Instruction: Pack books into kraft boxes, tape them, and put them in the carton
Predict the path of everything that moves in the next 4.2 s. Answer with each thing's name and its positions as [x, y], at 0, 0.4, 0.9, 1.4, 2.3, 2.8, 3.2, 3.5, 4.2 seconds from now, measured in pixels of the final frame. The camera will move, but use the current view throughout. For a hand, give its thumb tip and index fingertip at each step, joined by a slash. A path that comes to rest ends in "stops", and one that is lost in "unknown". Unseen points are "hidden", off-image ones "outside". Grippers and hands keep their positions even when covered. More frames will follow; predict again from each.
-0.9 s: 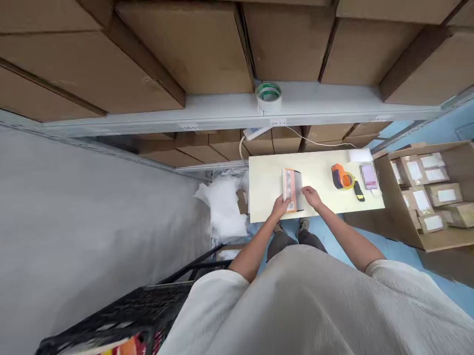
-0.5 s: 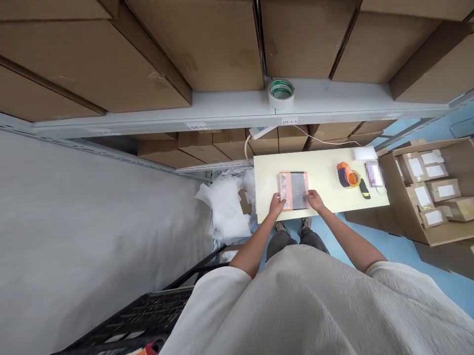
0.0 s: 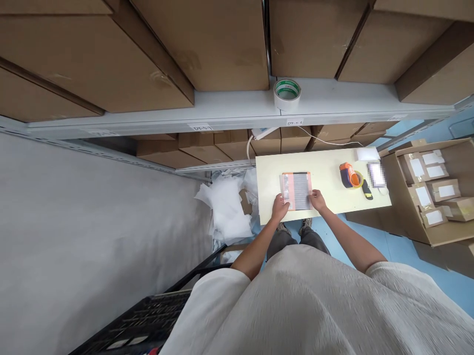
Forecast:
orange and grey wrapped book: [296, 191] [307, 185] [311, 185] stops
black and yellow utility knife: [367, 189] [367, 189] [367, 189] [363, 186] [345, 194] [290, 203] [279, 189] [277, 185] [283, 214]
left hand: [288, 203]/[283, 194] [301, 201]/[297, 191] [300, 200]/[301, 194] [307, 207]/[308, 201] [294, 211]/[294, 207] [268, 218]/[270, 213] [268, 221]/[270, 213] [266, 222]/[269, 212] [263, 220]/[266, 210]
right hand: [309, 195]/[312, 191] [317, 191]/[320, 187] [345, 191]/[341, 189] [361, 190]/[362, 188] [343, 194]/[342, 194] [287, 203]/[295, 208] [281, 191]/[281, 194] [278, 187]/[279, 189] [284, 216]/[285, 218]

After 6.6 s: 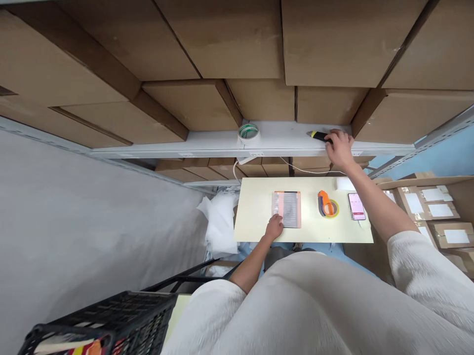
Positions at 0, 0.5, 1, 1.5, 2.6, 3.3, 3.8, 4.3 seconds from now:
orange and grey wrapped book: [287, 209] [287, 209] [287, 209] [281, 208] [259, 210] [257, 207] [255, 205] [253, 195]
left hand: [280, 225]/[283, 219] [277, 225]/[282, 218] [280, 226]/[281, 215] [275, 224]/[278, 216] [249, 224]/[248, 217] [247, 224]/[248, 214] [245, 220]/[247, 212] unknown
right hand: [327, 146]/[323, 137] [300, 212]/[299, 205] [299, 215]/[300, 214] [289, 212]/[294, 212] [274, 221]/[276, 218] [270, 219]/[272, 219] [267, 216]/[271, 217] [264, 206]/[266, 207]

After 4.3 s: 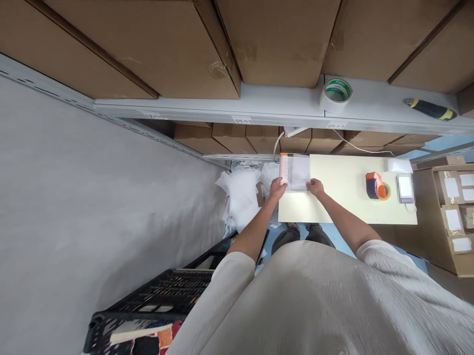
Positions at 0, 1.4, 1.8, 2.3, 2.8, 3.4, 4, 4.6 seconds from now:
right hand: [306, 184]/[308, 185] [320, 209]/[316, 208] [288, 253]/[284, 252] outside outside outside outside outside

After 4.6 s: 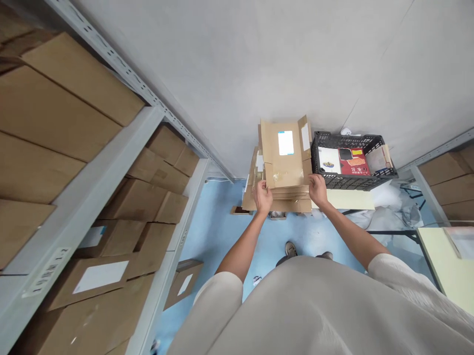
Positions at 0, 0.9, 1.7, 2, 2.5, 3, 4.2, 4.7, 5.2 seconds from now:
kraft box with white labels: [285, 154] [420, 203] outside outside outside [470, 268] [462, 263] outside outside
left hand: [267, 188]/[266, 181] [384, 215]/[389, 206] [450, 256]/[461, 258] [452, 241]/[460, 243] [447, 234]/[454, 236] [439, 238]/[441, 239] [444, 245]/[449, 243] [448, 237]/[450, 235] outside
right hand: [312, 183]/[307, 177] [432, 249]/[432, 240] [473, 316]/[466, 307] [454, 291]/[450, 287] [454, 284]/[449, 279] outside/[470, 284] unknown

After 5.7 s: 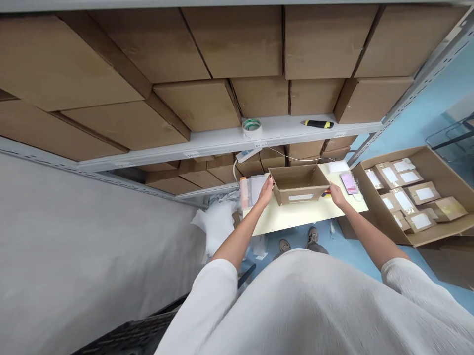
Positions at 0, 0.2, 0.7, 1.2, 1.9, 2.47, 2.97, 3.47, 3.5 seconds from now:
left hand: [272, 178]/[272, 174] [272, 176]/[272, 171] [275, 182]/[274, 174] [276, 184]/[272, 176] [281, 192]/[276, 180] [288, 201]/[283, 187] [297, 201]/[292, 190] [294, 196]/[288, 201] [293, 196]/[288, 201]
right hand: [326, 181]/[322, 187] [322, 175]/[319, 182] [319, 173]/[318, 172] [319, 178]/[314, 168] [310, 183]/[311, 171] [311, 179]/[312, 168] [316, 177]/[318, 167] [317, 182]/[318, 170] [317, 183]/[318, 170]

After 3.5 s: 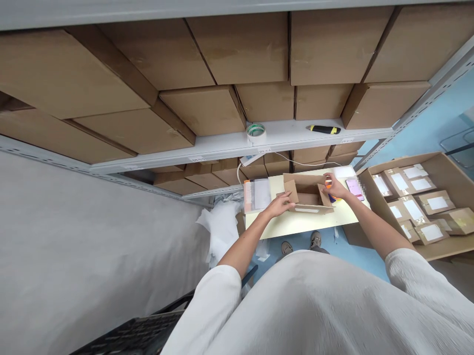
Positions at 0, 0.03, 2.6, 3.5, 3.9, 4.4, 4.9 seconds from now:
orange and blue tape dispenser: [330, 189] [330, 189] [330, 189] [330, 189] [330, 189] [347, 176] [355, 167]
left hand: [297, 204]/[291, 208] [297, 204]/[291, 208] [300, 201]/[299, 191] [292, 202]/[288, 192] [298, 204]/[299, 195] stops
right hand: [322, 189]/[323, 176] [322, 190]/[323, 176] [328, 192]/[328, 179] [312, 194]/[317, 181] [313, 194]/[318, 181] [336, 189]/[331, 187] [325, 191]/[328, 191]

